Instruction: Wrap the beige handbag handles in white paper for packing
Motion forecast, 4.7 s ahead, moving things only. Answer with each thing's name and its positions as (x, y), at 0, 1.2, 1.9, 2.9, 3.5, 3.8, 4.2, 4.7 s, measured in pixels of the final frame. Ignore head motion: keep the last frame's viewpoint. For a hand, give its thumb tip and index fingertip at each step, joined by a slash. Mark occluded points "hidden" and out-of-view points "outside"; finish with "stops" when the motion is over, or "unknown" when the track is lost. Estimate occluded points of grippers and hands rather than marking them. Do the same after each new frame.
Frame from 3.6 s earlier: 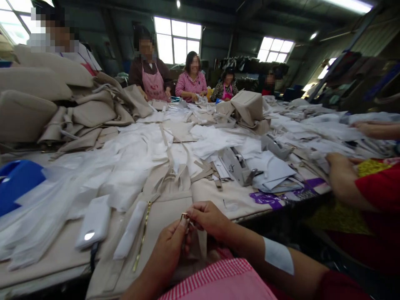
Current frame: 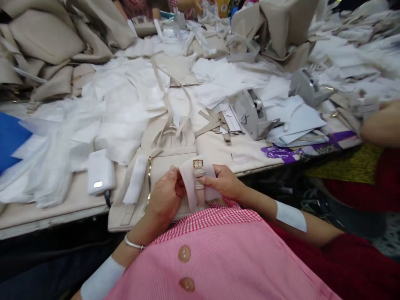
beige handbag: (166, 175) hidden hidden (161, 181) (161, 184) (162, 184) (161, 183) (164, 186)
small white wrapping paper: (195, 179) hidden hidden (194, 188) (200, 189) (202, 187) (202, 183) (203, 190)

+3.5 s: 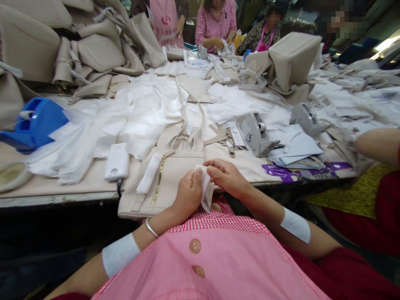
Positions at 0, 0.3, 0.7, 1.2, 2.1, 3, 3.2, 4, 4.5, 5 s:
small white wrapping paper: (206, 185) (208, 183) (208, 180) (209, 185) (211, 181) (210, 184) (209, 183) (212, 182) (214, 183) (210, 178)
left hand: (201, 170)/(205, 181) (201, 171)/(207, 182) (208, 177)/(209, 187) (211, 179)/(211, 190) (213, 182)/(210, 192) (213, 182)/(209, 191) (212, 182)/(209, 192) (214, 182)/(213, 187) (213, 189)/(212, 177) (210, 180)/(213, 176)
right hand: (205, 170)/(203, 168) (206, 167)/(208, 173) (217, 179)/(208, 162) (212, 178)/(210, 181) (212, 177)/(213, 178) (270, 134)/(269, 136) (279, 132)/(278, 134) (238, 162)/(241, 169) (215, 179)/(222, 187) (214, 179)/(220, 176)

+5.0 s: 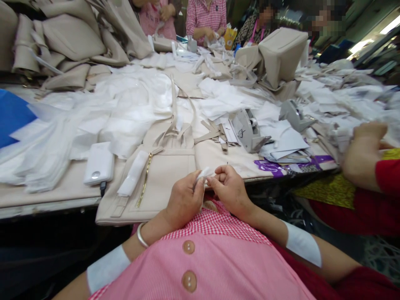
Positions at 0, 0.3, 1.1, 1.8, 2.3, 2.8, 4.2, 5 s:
small white wrapping paper: (204, 177) (200, 179) (209, 183) (212, 186) (211, 186) (212, 188) (205, 184) (208, 179)
left hand: (203, 180)/(206, 174) (201, 176)/(205, 175) (204, 186)/(211, 187) (203, 198)/(201, 207) (202, 200)/(204, 206) (203, 196)/(202, 206) (201, 195)/(198, 203) (201, 193)/(199, 179)
right hand: (208, 178)/(214, 174) (203, 173)/(207, 181) (213, 172)/(219, 180) (206, 199)/(206, 195) (204, 192)/(205, 191) (271, 133)/(268, 134) (254, 155)/(258, 158) (205, 189)/(209, 198)

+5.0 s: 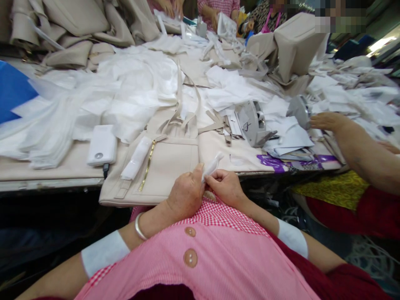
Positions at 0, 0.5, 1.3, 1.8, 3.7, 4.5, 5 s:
beige handbag: (168, 165) (168, 164) (168, 164) (163, 162) (183, 163) (184, 171) (184, 169)
small white wrapping paper: (211, 168) (209, 166) (217, 169) (205, 174) (206, 155) (215, 156) (215, 156)
left hand: (203, 181)/(202, 168) (202, 181)/(201, 182) (208, 182)/(207, 186) (203, 179)/(202, 189) (152, 147)/(149, 155) stops
right hand: (207, 177)/(210, 186) (207, 180)/(205, 183) (206, 183)/(207, 188) (205, 185)/(201, 189) (199, 153)/(203, 155) (201, 111)/(201, 117) (185, 103)/(187, 109)

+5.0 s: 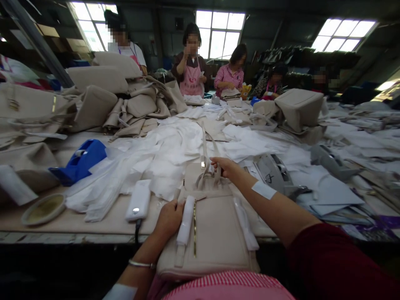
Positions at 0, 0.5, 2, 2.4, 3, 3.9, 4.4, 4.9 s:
beige handbag: (211, 229) (211, 228) (211, 223) (222, 249) (219, 239) (207, 239) (205, 226) (204, 226)
right hand: (210, 160)/(212, 165) (207, 167)/(207, 167) (214, 72)/(206, 73) (207, 172)/(197, 168) (218, 170)/(208, 164) (207, 219)/(203, 226) (203, 221)/(201, 230) (204, 212)/(201, 220)

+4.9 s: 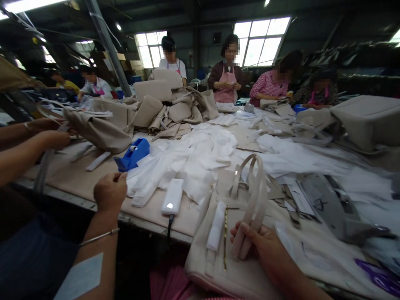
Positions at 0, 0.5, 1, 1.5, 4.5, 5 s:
long white paper strip: hidden hidden (206, 157) (198, 175) (138, 149) (107, 204)
left hand: (125, 175)/(123, 177) (221, 169)/(211, 169) (203, 158)/(199, 162) (198, 185)/(195, 186) (86, 162)/(85, 158) unknown

